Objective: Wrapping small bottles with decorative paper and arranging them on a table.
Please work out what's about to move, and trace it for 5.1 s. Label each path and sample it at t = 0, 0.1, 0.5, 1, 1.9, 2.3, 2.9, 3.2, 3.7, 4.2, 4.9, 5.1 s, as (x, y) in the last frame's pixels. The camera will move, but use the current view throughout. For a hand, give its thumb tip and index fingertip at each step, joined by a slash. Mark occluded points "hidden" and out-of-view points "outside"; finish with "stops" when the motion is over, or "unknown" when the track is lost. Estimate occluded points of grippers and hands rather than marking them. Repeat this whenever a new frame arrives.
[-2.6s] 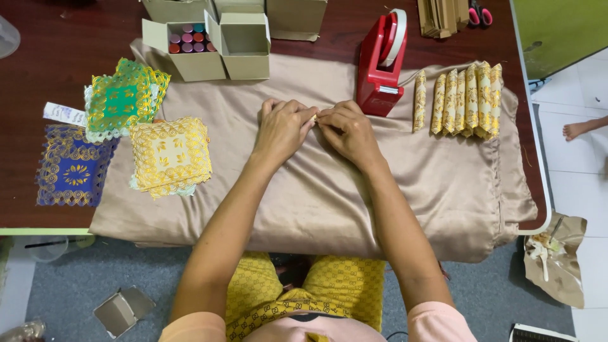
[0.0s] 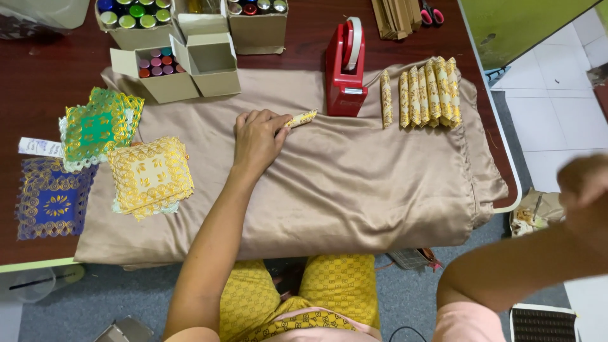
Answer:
small bottle wrapped in gold paper: (299, 120) (299, 121) (299, 122) (290, 124) (288, 126) (290, 126) (287, 127) (290, 126) stops
right hand: (577, 225)/(585, 217) (597, 153)/(541, 164) (297, 137)/(294, 122) (305, 119)/(299, 111) (292, 130)/(292, 128) (292, 127)/(291, 129) (291, 131)/(289, 125) (295, 126)/(291, 119) (295, 127)/(292, 121) (295, 124)/(293, 122) (294, 112)/(291, 114) (292, 114)/(290, 115)

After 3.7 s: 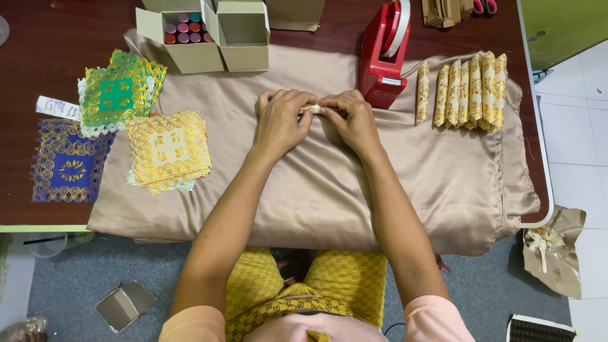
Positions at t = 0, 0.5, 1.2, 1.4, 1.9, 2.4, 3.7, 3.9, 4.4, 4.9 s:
right hand: (322, 111)/(320, 104) (323, 107)/(321, 105) (324, 95)/(320, 96) (321, 96)/(319, 97) (316, 108)/(318, 100) (318, 108)/(317, 102) (322, 119)/(321, 102) (321, 113)/(319, 109) (320, 112)/(319, 106) (326, 118)/(323, 106)

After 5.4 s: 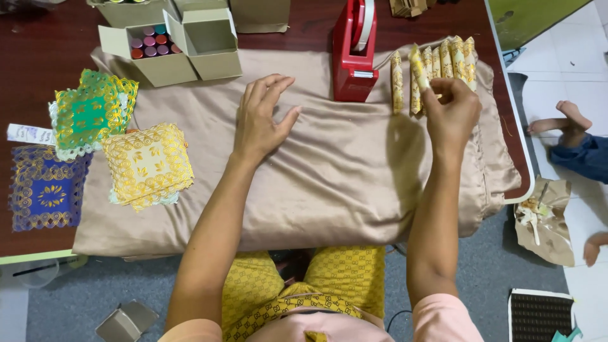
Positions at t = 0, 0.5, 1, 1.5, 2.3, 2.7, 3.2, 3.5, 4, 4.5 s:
small bottle wrapped in gold paper: (421, 76) (409, 74) (407, 69) (408, 64) (407, 81) stops
gold and cream decorative paper sheet: (148, 161) (148, 161) (148, 161) (148, 161) (148, 161) (147, 158) (182, 153) (288, 142) (293, 138) (284, 149)
left hand: (298, 109)/(293, 80) (291, 107)/(291, 82) (289, 106)/(290, 82) (288, 110)/(289, 85) (132, 199)/(115, 181) (122, 195)/(111, 182) (142, 202)/(119, 185) (254, 180)/(255, 164) (288, 169)/(289, 153) (284, 166)/(284, 153)
right hand: (426, 93)/(430, 85) (414, 85)/(415, 80) (396, 84)/(405, 74) (394, 74)/(406, 68) (168, 177)/(169, 170) (156, 184)/(149, 176) (195, 150)/(193, 147) (295, 133)/(295, 115) (297, 128)/(294, 114) (182, 54)/(182, 52)

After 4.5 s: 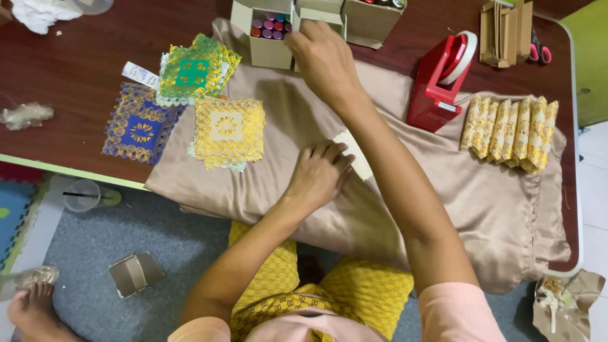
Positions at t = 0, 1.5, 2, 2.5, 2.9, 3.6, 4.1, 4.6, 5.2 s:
gold and cream decorative paper sheet: (353, 153) (372, 134) (365, 140) (387, 148) (386, 145) stops
small glass bottle with purple cap: (270, 16) hidden (332, 33) (381, 128) (393, 111) (382, 112) (366, 145) (365, 154) (365, 154)
left hand: (348, 169)/(352, 157) (333, 176)/(341, 166) (349, 167)/(352, 150) (375, 147)/(377, 119) (386, 128)/(395, 118) (380, 126)/(382, 109) (348, 130)/(363, 128) (354, 150)/(359, 147) (355, 153)/(357, 150)

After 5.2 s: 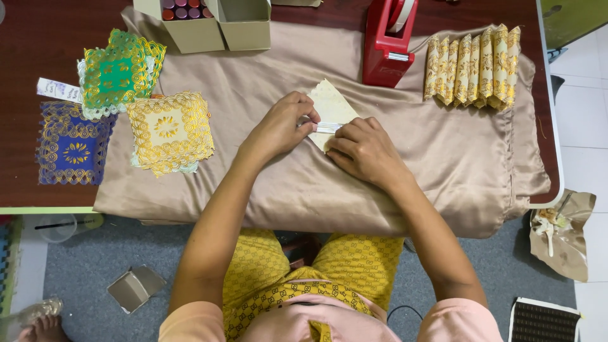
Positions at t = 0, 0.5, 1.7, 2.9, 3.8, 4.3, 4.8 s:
gold and cream decorative paper sheet: (330, 114) (326, 107) (325, 107) (325, 104) (329, 99) stops
small glass bottle with purple cap: (325, 127) (322, 125) (322, 127) (322, 124) (322, 116) (321, 117) (320, 112)
left hand: (313, 129)/(315, 125) (314, 128)/(315, 125) (313, 132)/(319, 126) (315, 130)/(316, 122) (316, 122)/(321, 114) stops
right hand: (328, 154)/(331, 145) (333, 130)/(336, 129) (334, 118)/(335, 111) (325, 129)/(325, 119) (325, 121)/(327, 112) stops

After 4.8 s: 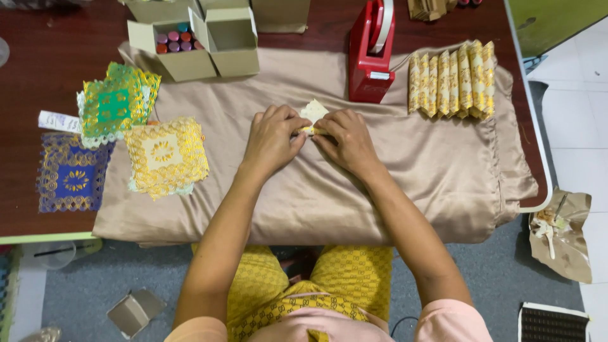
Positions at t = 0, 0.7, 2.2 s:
left hand: (304, 139)/(308, 129) (305, 133)/(307, 123) (307, 126)/(308, 118)
right hand: (315, 138)/(318, 127) (316, 130)/(317, 121) (316, 120)/(317, 118)

